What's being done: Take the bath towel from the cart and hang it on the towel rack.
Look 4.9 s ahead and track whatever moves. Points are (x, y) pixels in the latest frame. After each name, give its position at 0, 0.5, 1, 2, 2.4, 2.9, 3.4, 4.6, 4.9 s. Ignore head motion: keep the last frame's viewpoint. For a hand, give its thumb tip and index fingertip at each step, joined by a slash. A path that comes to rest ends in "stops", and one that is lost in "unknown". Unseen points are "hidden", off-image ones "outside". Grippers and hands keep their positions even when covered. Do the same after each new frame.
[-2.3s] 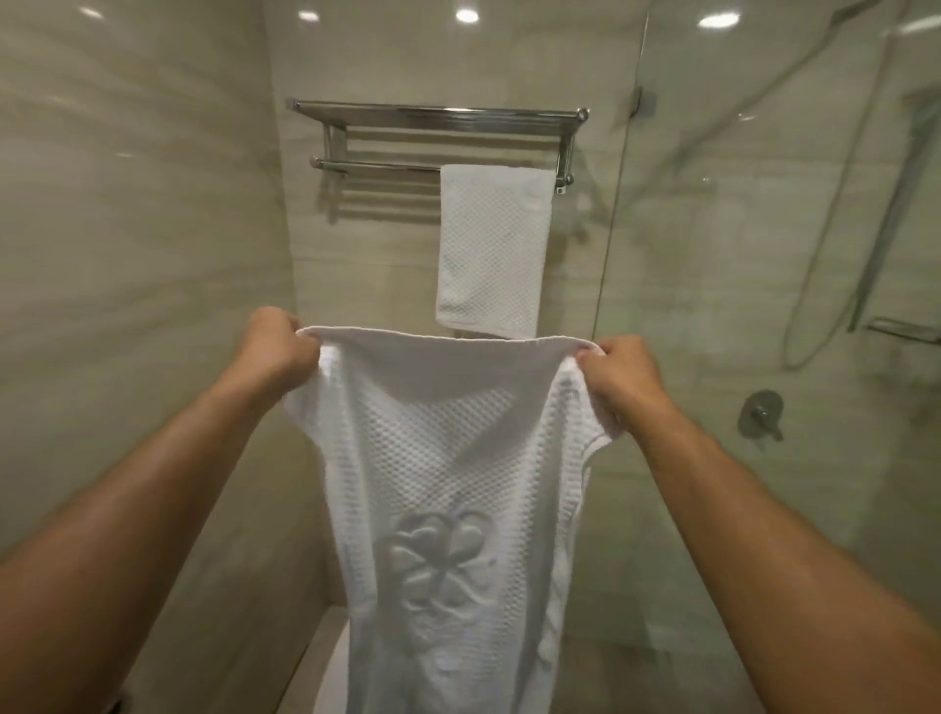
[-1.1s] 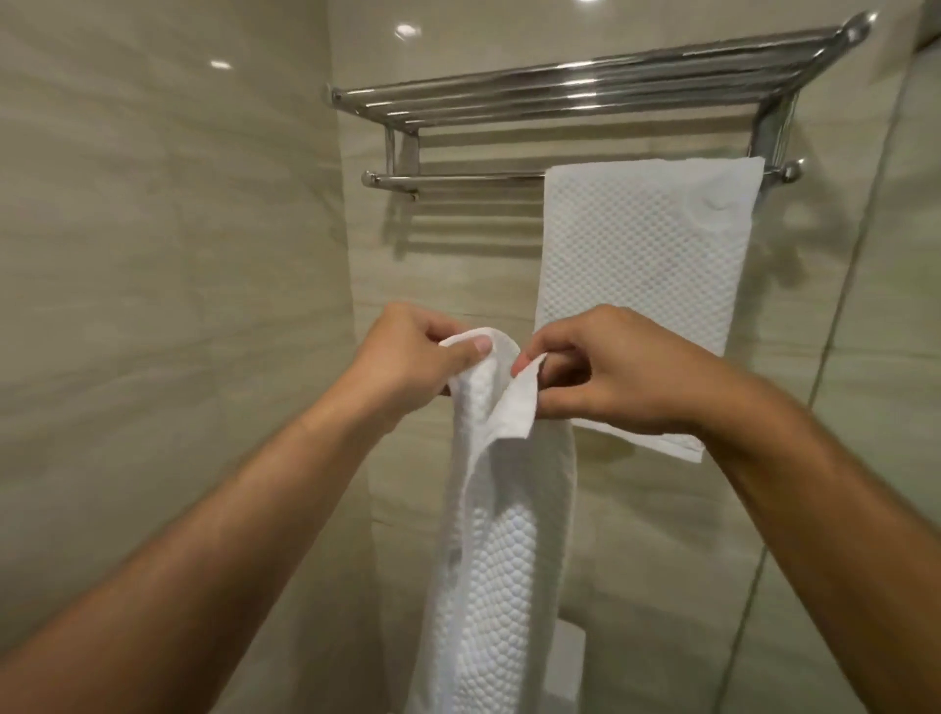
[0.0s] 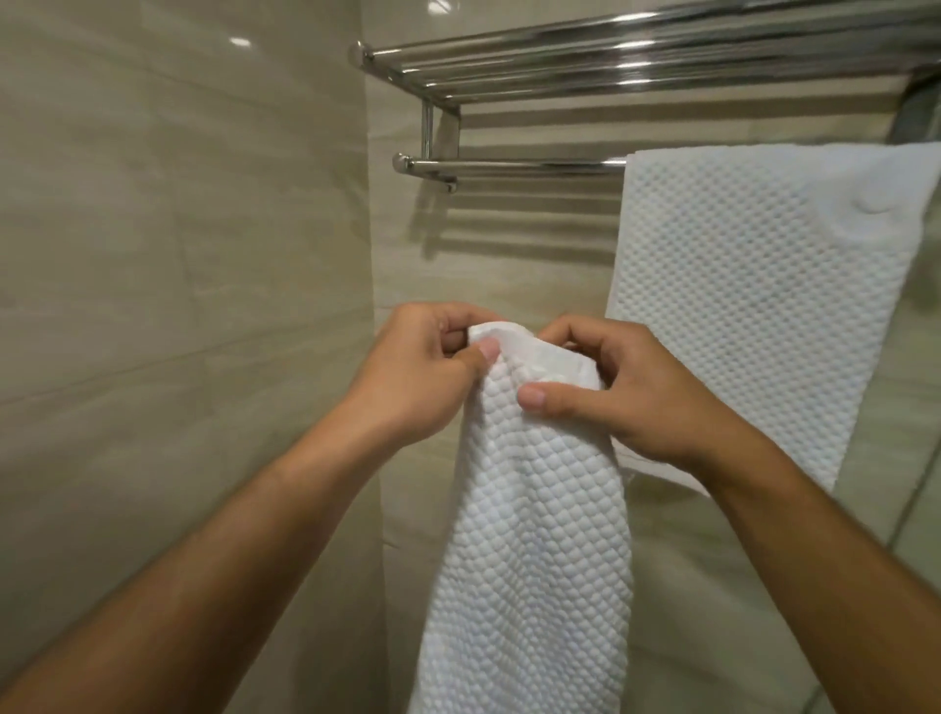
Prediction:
white textured mat with embossed clover: (529, 545) (405, 450) (440, 444) (476, 352) (475, 309) (484, 313) (493, 319) (455, 316) (459, 322)
left hand: (484, 346)/(510, 337) (385, 271)/(409, 267) (384, 278)/(405, 276) (401, 178)/(402, 178) (394, 136)/(401, 127) (442, 154)/(444, 122) (440, 157)/(450, 169) (429, 151)/(419, 160) (429, 153)/(416, 161)
right hand: (525, 396)/(528, 377) (518, 379)/(591, 408) (559, 308)/(587, 329) (593, 188)/(604, 201) (579, 110)/(587, 116) (540, 171)/(565, 120) (550, 151)/(559, 172) (576, 191)/(589, 200) (557, 219)/(552, 253)

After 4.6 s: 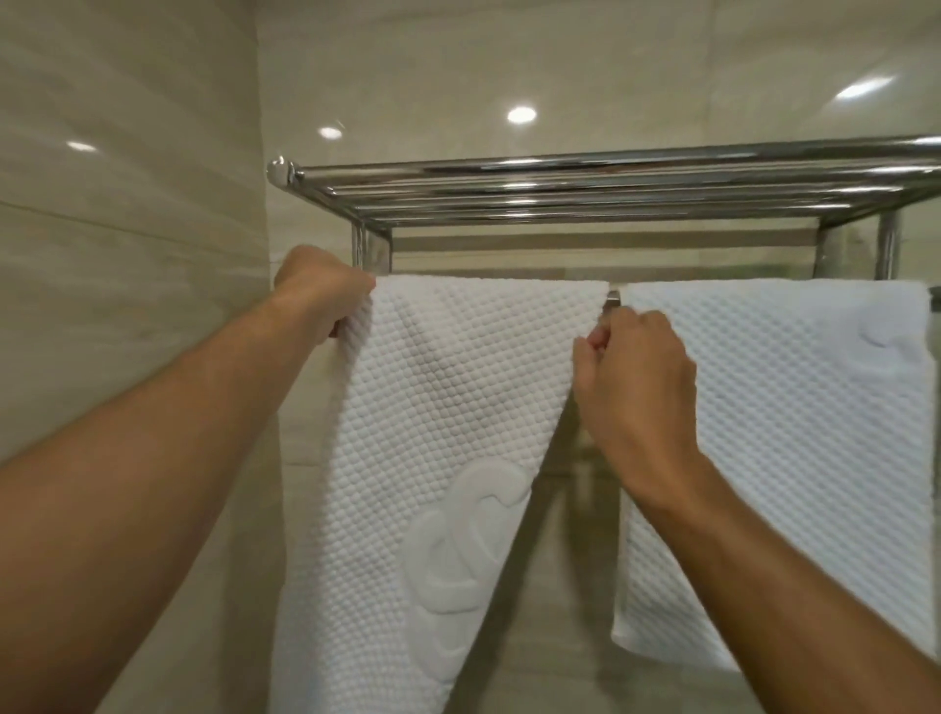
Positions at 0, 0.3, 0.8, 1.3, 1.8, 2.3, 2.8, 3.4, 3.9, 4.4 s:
white textured mat with embossed clover: (434, 493) (438, 500) (529, 492) (454, 498) (435, 506) (507, 483) (426, 497) (476, 461) (496, 508) (438, 476)
left hand: (373, 280)/(359, 290) (372, 282)/(354, 290) (376, 334)/(386, 354) (351, 296)/(364, 321) (371, 283)/(342, 283) (358, 299)/(338, 317) (378, 266)/(352, 279) (368, 275)/(345, 283) (391, 351)/(392, 368) (381, 275)/(368, 279)
right hand: (582, 329)/(594, 338) (560, 360)/(553, 399) (566, 263)/(587, 279) (571, 258)/(598, 279) (569, 339)/(575, 378) (580, 272)/(597, 275) (582, 264)/(614, 270) (583, 263)/(599, 287) (580, 267)/(602, 284) (586, 328)/(590, 356)

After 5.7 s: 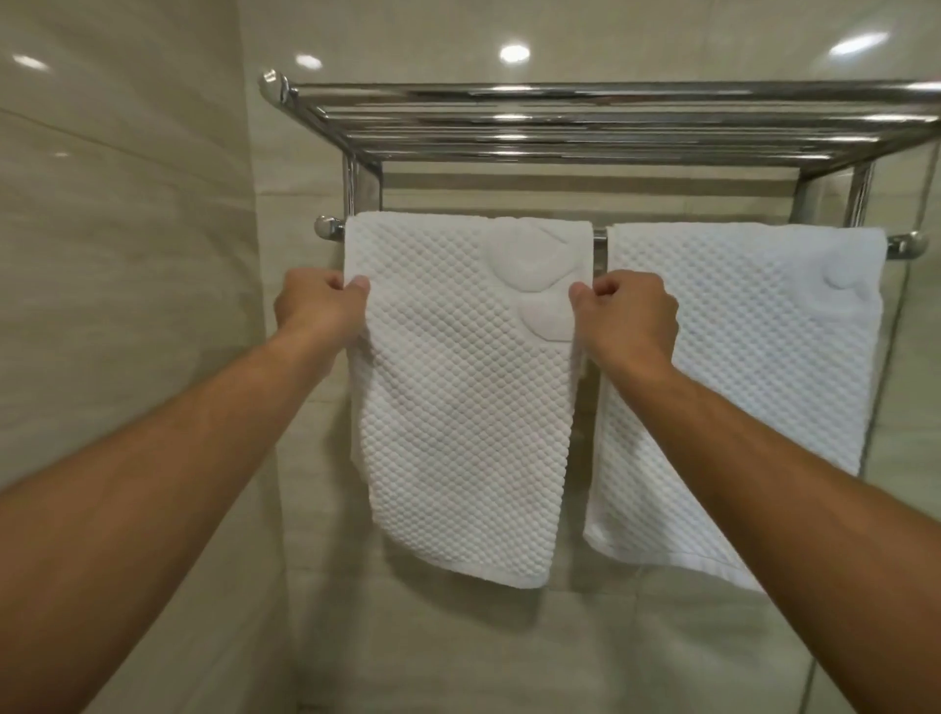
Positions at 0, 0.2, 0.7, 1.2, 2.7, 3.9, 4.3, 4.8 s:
left hand: (362, 277)/(365, 300) (355, 222)/(346, 232) (364, 242)/(336, 229) (392, 237)/(399, 225) (351, 439)/(365, 438) (377, 499)/(368, 492) (385, 505)/(383, 515) (356, 519)/(350, 529)
right hand: (578, 280)/(577, 311) (583, 245)/(582, 271) (580, 250)/(608, 238) (584, 244)/(575, 251) (561, 457)/(553, 472) (522, 523)/(537, 524) (530, 534)/(541, 560) (519, 549)/(512, 558)

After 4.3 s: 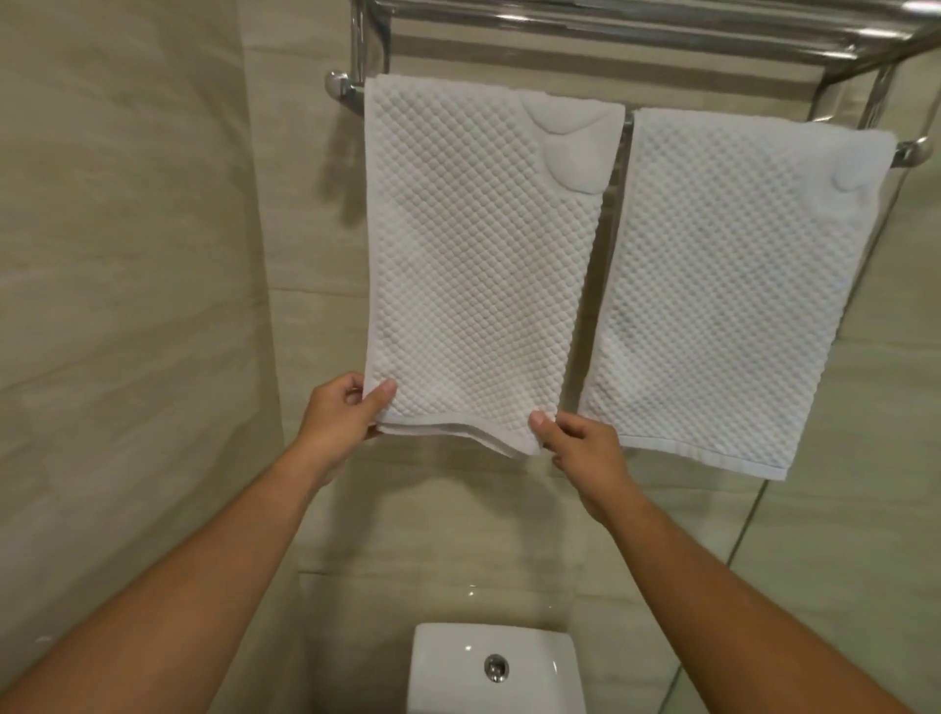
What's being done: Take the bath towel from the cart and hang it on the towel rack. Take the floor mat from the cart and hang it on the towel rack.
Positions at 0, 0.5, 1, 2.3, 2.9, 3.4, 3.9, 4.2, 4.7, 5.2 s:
white textured mat with embossed clover: (478, 265) (471, 275) (475, 279) (548, 297) stops
left hand: (393, 384)/(391, 393) (365, 396)/(361, 403) (378, 408)/(366, 413) (382, 490)/(358, 497) unknown
right hand: (529, 411)/(534, 437) (517, 425)/(509, 434) (540, 434)/(552, 431) (478, 481)/(484, 479) unknown

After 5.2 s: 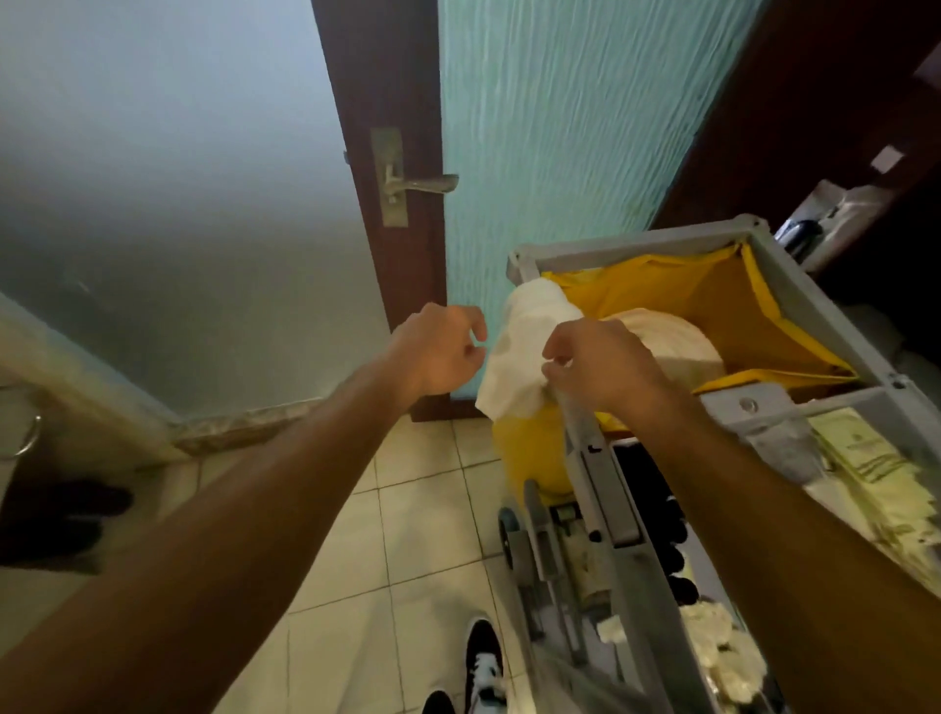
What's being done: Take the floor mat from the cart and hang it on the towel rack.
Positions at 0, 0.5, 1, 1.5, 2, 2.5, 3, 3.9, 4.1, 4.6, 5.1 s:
plain white terry towel: (522, 346) (535, 350) (523, 316) (538, 255) (665, 173) outside hidden hidden hidden hidden hidden
left hand: (480, 351)/(483, 344) (519, 333)/(514, 329) (508, 268)/(501, 266) (524, 170)/(501, 192) outside unknown
right hand: (542, 364)/(541, 352) (549, 323)/(559, 304) (553, 261)/(567, 257) (614, 157)/(632, 166) outside unknown

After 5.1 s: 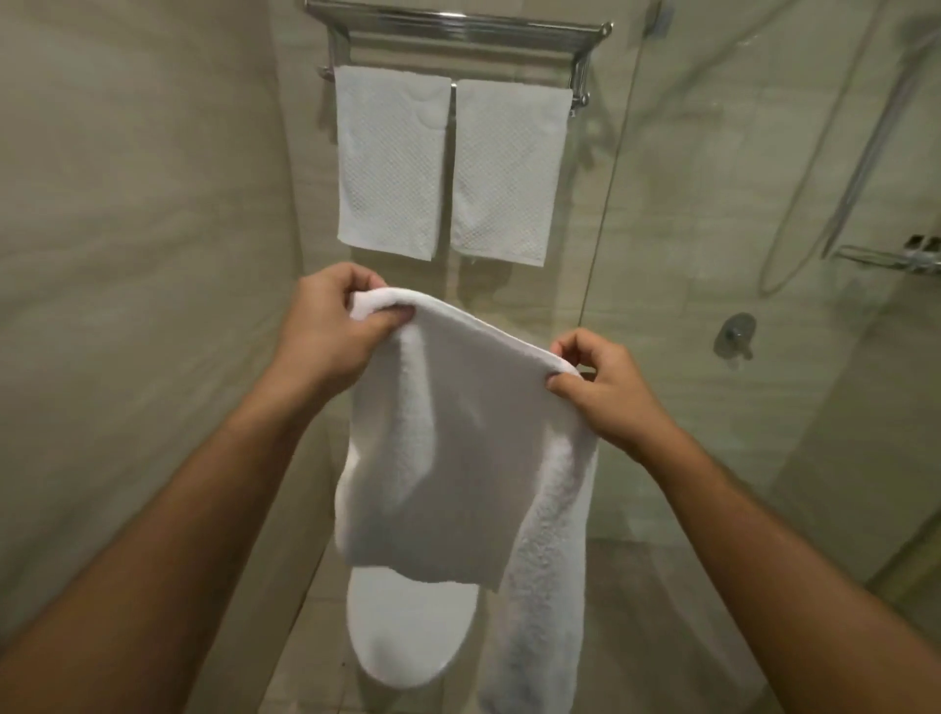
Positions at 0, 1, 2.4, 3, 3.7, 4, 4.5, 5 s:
plain white terry towel: (463, 464) (409, 309) (449, 248) (456, 242) (422, 199) (415, 200) (419, 205) (437, 213)
left hand: (412, 311)/(393, 305) (387, 260)/(376, 289) (378, 155)/(382, 168) (415, 143)/(412, 151) (421, 120)/(427, 126) (411, 124)/(423, 128) (418, 132)/(429, 134) (434, 135)/(444, 143)
right hand: (550, 383)/(550, 371) (427, 213)/(427, 224) (556, 160)/(555, 179) (524, 174)/(501, 171) (426, 128)/(429, 138) (419, 127)/(420, 137) (422, 136)/(435, 152) (432, 144)/(444, 155)

